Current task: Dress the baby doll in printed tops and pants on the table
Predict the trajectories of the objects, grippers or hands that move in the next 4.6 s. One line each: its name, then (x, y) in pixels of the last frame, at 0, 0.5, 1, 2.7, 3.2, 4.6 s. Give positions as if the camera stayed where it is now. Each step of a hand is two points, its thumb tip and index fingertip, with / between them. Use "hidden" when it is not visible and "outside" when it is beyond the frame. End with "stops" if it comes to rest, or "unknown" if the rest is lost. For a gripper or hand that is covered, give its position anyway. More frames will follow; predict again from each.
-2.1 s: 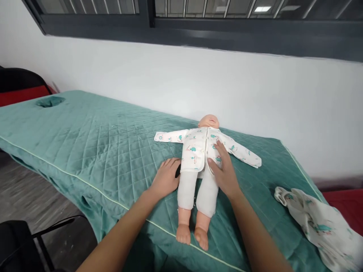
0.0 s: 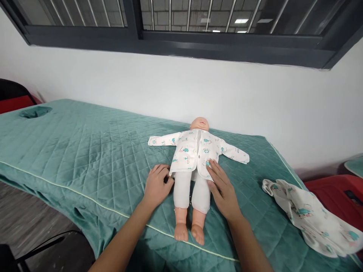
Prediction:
baby doll: (195, 168) (195, 167) (198, 156) (199, 149) stops
printed baby top: (200, 151) (201, 153) (204, 145) (204, 144) (201, 137) (205, 140)
left hand: (169, 176)/(169, 180) (180, 138)/(187, 141) (182, 126)/(188, 128) (159, 126)/(157, 122) (204, 154)/(203, 132) (191, 138)/(189, 132)
right hand: (211, 180)/(208, 165) (213, 143)/(209, 144) (218, 135)/(211, 136) (240, 137)/(248, 132) (201, 136)/(203, 129) (203, 155)/(205, 144)

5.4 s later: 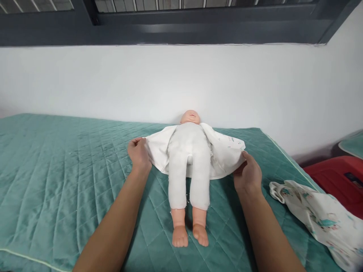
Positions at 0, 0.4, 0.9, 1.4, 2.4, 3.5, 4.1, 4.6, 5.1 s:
printed baby pants: (323, 219) (323, 219) (323, 219) (323, 219) (323, 219) (200, 159) (194, 227) (186, 185) (180, 204)
right hand: (243, 151)/(242, 153) (248, 154)/(250, 156) (226, 153)/(229, 151) (213, 161)/(209, 160) (247, 179)/(245, 171) unknown

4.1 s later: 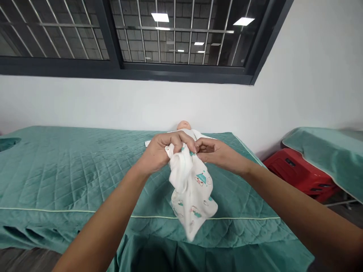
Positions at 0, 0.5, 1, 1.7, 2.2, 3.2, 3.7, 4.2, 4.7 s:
printed baby pants: (191, 185) (186, 161) (183, 170) (182, 163) (181, 163) (184, 194) (182, 197) (181, 177) (185, 180)
left hand: (191, 151)/(173, 155) (167, 139)/(169, 121) (192, 126)/(184, 130) (194, 138)/(197, 139) (189, 143)/(192, 144) (191, 176)/(191, 175) (199, 175)/(201, 173) (192, 155)/(191, 154) (190, 159)/(192, 155)
right hand: (194, 156)/(193, 153) (194, 129)/(195, 134) (200, 145)/(199, 151) (192, 135)/(187, 140) (190, 153)/(186, 151) (195, 181)/(195, 183) (202, 175)/(202, 176) (202, 160)/(200, 160) (203, 152)/(202, 153)

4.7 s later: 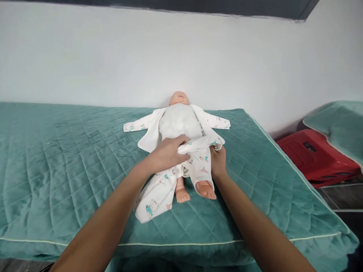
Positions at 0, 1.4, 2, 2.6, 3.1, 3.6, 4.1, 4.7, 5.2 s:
printed baby pants: (181, 169) (172, 167) (170, 169) (170, 168) (168, 167) (170, 169) (174, 165) (171, 165) (177, 167)
left hand: (188, 155)/(191, 147) (174, 146)/(170, 144) (178, 141)/(163, 144) (177, 144)/(174, 143) (176, 142)/(172, 143) (179, 141)/(170, 142) (181, 146)/(178, 142) (172, 128)/(170, 137) (182, 156)/(181, 150)
right hand: (207, 142)/(205, 142) (189, 142)/(190, 139) (168, 152)/(173, 152) (175, 147)/(178, 143) (174, 151)/(171, 147) (170, 152)/(173, 143) (181, 139)/(182, 134) (170, 157)/(168, 147) (181, 143)/(181, 139)

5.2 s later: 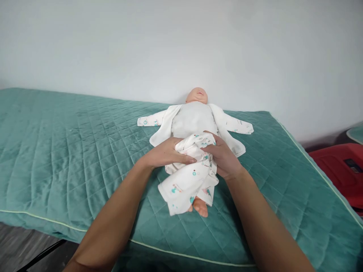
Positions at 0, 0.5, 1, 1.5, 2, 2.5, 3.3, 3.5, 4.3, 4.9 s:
printed baby pants: (190, 172) (187, 169) (189, 169) (184, 170) (192, 185) (203, 204) (191, 208) (191, 206) (183, 183) (189, 171)
left hand: (197, 161)/(196, 153) (191, 139)/(192, 140) (192, 156)/(194, 152) (188, 152)/(189, 153) (193, 177)/(192, 170) (195, 206)/(196, 198) (170, 208)/(171, 206) (171, 204)/(173, 208) (162, 161)/(166, 157) (169, 142)/(177, 141)
right hand: (197, 146)/(198, 141) (187, 161)/(184, 157) (190, 152)/(187, 145) (183, 162)/(181, 159) (190, 166)/(191, 162) (197, 168)/(189, 168) (193, 177)/(193, 180) (192, 174)/(192, 177) (186, 173)/(196, 171) (190, 155)/(195, 153)

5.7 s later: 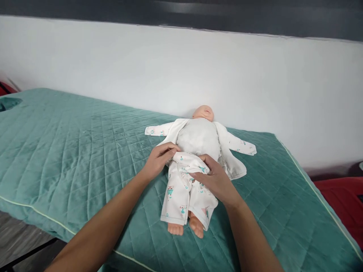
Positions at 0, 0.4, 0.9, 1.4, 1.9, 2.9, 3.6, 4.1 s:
printed baby pants: (189, 186) (191, 194) (190, 185) (192, 181) (192, 176) (193, 179) (192, 178) (193, 182)
left hand: (177, 149)/(181, 153) (190, 182)/(181, 177) (197, 149)/(181, 154) (182, 157)/(180, 157) (180, 135)/(175, 138) (175, 143)/(181, 141) (186, 143)/(182, 141) unknown
right hand: (190, 171)/(193, 166) (200, 173)/(199, 169) (205, 171)/(201, 162) (222, 157)/(223, 148) (217, 146)/(221, 142) (217, 152)/(218, 149) (217, 150)/(215, 147) (215, 156)/(215, 152)

